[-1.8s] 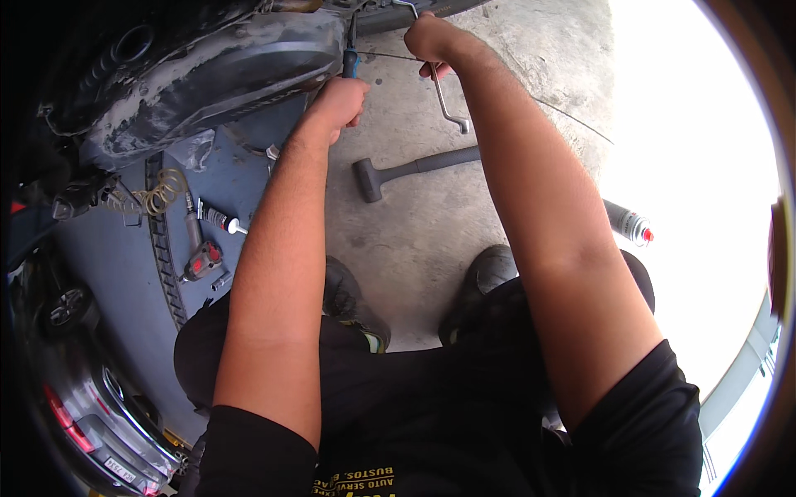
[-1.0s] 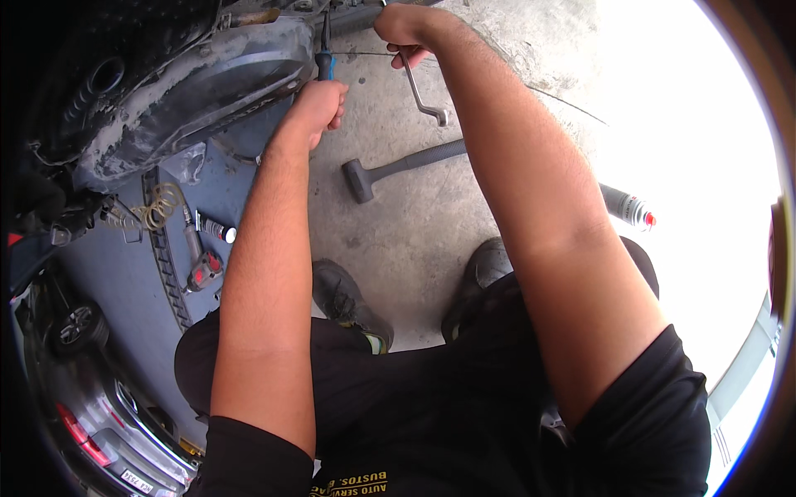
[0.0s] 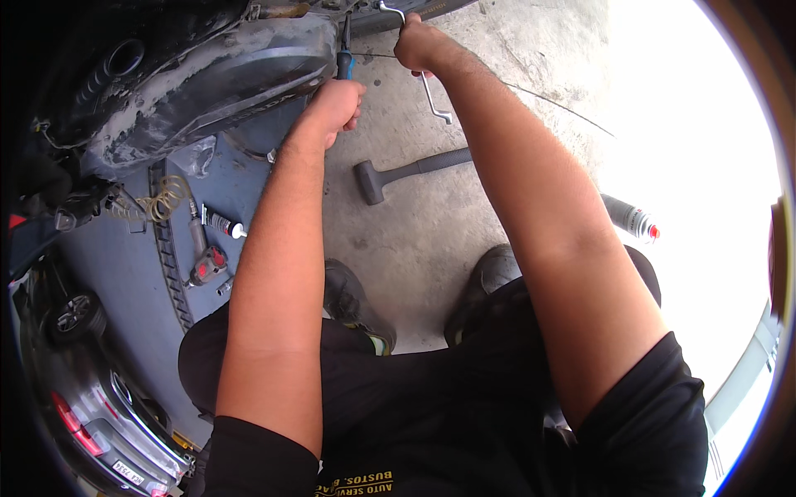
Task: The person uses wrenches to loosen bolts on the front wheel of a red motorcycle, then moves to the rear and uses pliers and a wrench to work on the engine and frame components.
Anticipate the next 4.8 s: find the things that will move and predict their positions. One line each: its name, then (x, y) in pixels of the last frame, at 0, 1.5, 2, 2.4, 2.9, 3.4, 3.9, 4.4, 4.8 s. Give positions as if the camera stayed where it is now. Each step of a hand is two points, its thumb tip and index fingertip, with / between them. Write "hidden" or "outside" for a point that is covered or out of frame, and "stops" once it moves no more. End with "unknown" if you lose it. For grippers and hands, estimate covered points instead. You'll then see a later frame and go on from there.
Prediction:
silver offset ring wrench: (420, 65) (443, 56) (452, 48) (443, 52) (454, 34) (436, 52) (455, 48) (432, 53) (455, 34)
blue-handled long-nose pliers: (345, 66) (372, 58) (371, 59) (380, 56) stops
right hand: (422, 45)/(425, 34) (435, 36)/(434, 20) (435, 24)/(431, 33) (432, 28)/(437, 19) (420, 16)/(419, 27) (430, 31)/(432, 23) (430, 22)/(433, 32) (426, 28)/(432, 18) (422, 11)/(419, 23)

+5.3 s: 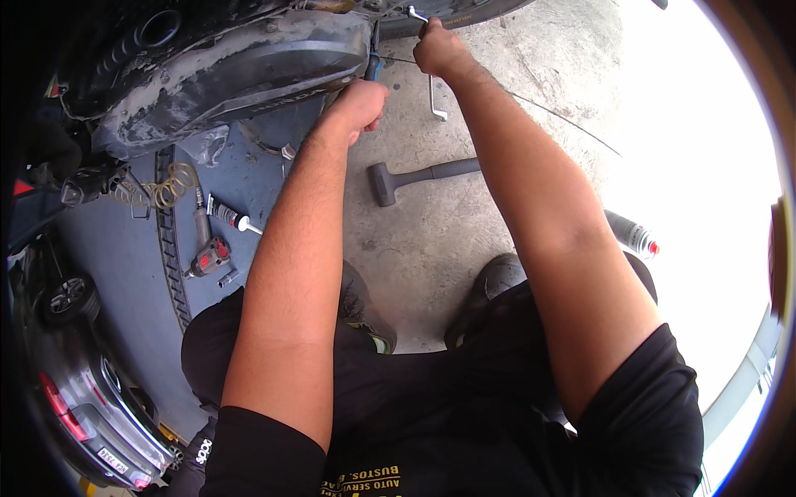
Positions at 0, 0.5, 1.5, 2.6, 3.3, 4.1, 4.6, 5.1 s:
silver offset ring wrench: (430, 66) (431, 71) (430, 74) (451, 47) (429, 72) (423, 67) (445, 66) (421, 70)
right hand: (419, 45)/(425, 34) (414, 35)/(416, 42) (413, 39)/(417, 45) (423, 24)/(422, 35) (410, 39)/(414, 42) (415, 41)/(422, 28) (421, 33)/(421, 41) (415, 43)/(422, 29)

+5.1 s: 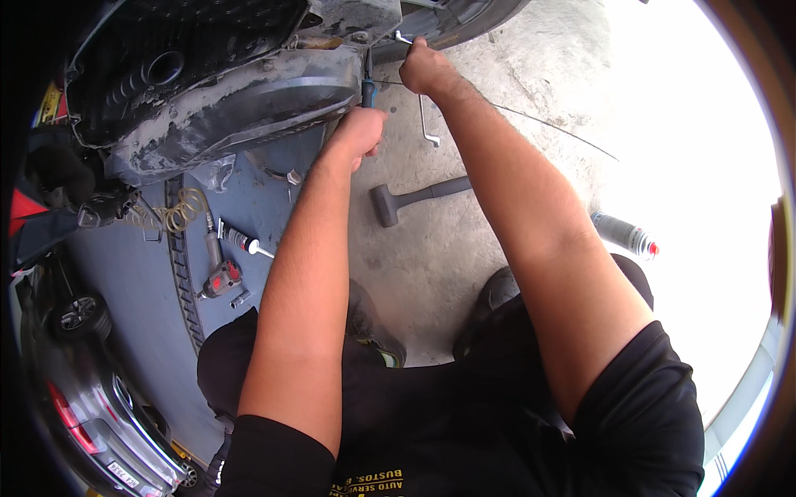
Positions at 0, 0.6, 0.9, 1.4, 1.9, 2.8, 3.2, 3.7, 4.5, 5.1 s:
silver offset ring wrench: (419, 91) (424, 92) (425, 94) (424, 92) (429, 82) (415, 90) (432, 89) (418, 95) (417, 87) (436, 92)
right hand: (411, 64)/(418, 50) (416, 65)/(421, 49) (410, 63)/(416, 49) (413, 65)/(419, 53) (408, 52)/(404, 65) (397, 55)/(397, 58) (418, 62)/(418, 54) (408, 62)/(413, 51) (405, 63)/(413, 48) (411, 60)/(412, 63)

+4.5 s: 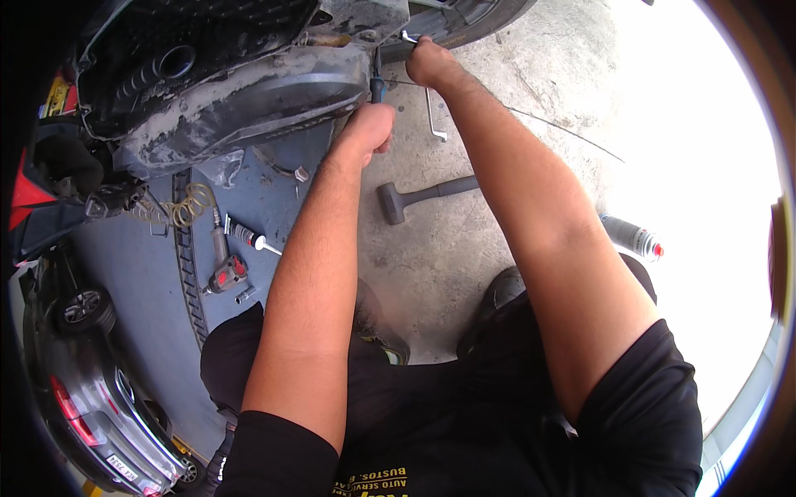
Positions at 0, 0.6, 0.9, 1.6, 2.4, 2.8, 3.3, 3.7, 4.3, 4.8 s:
silver offset ring wrench: (427, 87) (444, 92) (429, 90) (433, 88) (437, 87) (443, 81) (425, 88) (435, 81) (431, 86) (452, 90)
right hand: (415, 62)/(423, 47) (420, 60)/(421, 62) (417, 57)/(422, 48) (420, 60)/(425, 54) (419, 55)/(424, 52) (411, 51)/(414, 62) (410, 58)/(416, 57) (414, 54)/(413, 62) (416, 51)/(421, 49) (414, 47)/(415, 60)

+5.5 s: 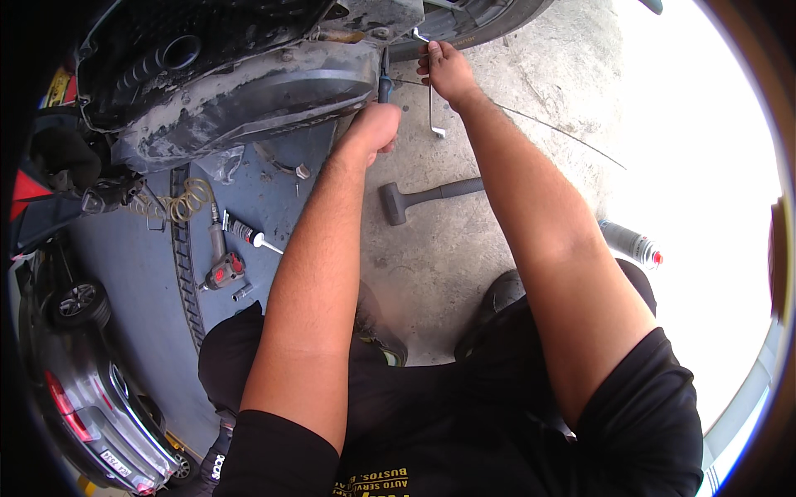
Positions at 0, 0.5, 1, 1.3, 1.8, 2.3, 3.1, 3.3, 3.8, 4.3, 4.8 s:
silver offset ring wrench: (430, 87) (448, 93) (435, 87) (430, 89) (453, 88) (435, 88) (425, 100) (433, 91) (431, 88) (423, 93) (440, 92)
right hand: (426, 42)/(417, 52) (428, 37)/(423, 60) (425, 41)/(427, 55) (423, 44)/(422, 56) (426, 40)/(428, 61) (425, 51)/(419, 67) (413, 45)/(412, 58) (410, 60)/(410, 66) (420, 47)/(421, 50) stops

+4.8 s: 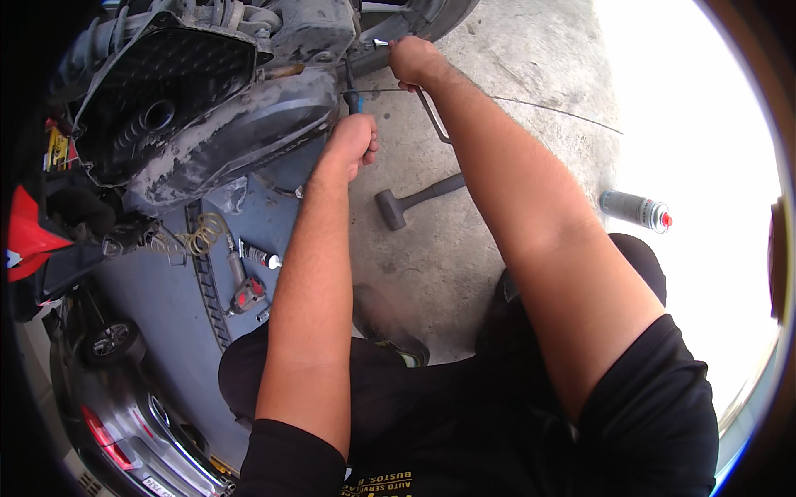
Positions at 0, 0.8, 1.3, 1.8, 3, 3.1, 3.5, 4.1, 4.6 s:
silver offset ring wrench: (419, 92) (412, 86) (427, 79) (413, 90) (413, 88) (416, 89) (408, 97) (445, 85) (414, 94)
blue-handled long-nose pliers: (353, 102) (354, 104) (364, 98) (368, 97) (361, 99) (365, 96) (359, 100) (377, 90) (357, 97)
right hand: (390, 50)/(396, 70) (390, 58)/(390, 69) (395, 47)/(405, 60) (391, 50)/(397, 52) (393, 48)/(400, 50) (395, 46)/(402, 49) (382, 47)/(385, 56) (384, 64)/(393, 52) (380, 48)/(379, 62)

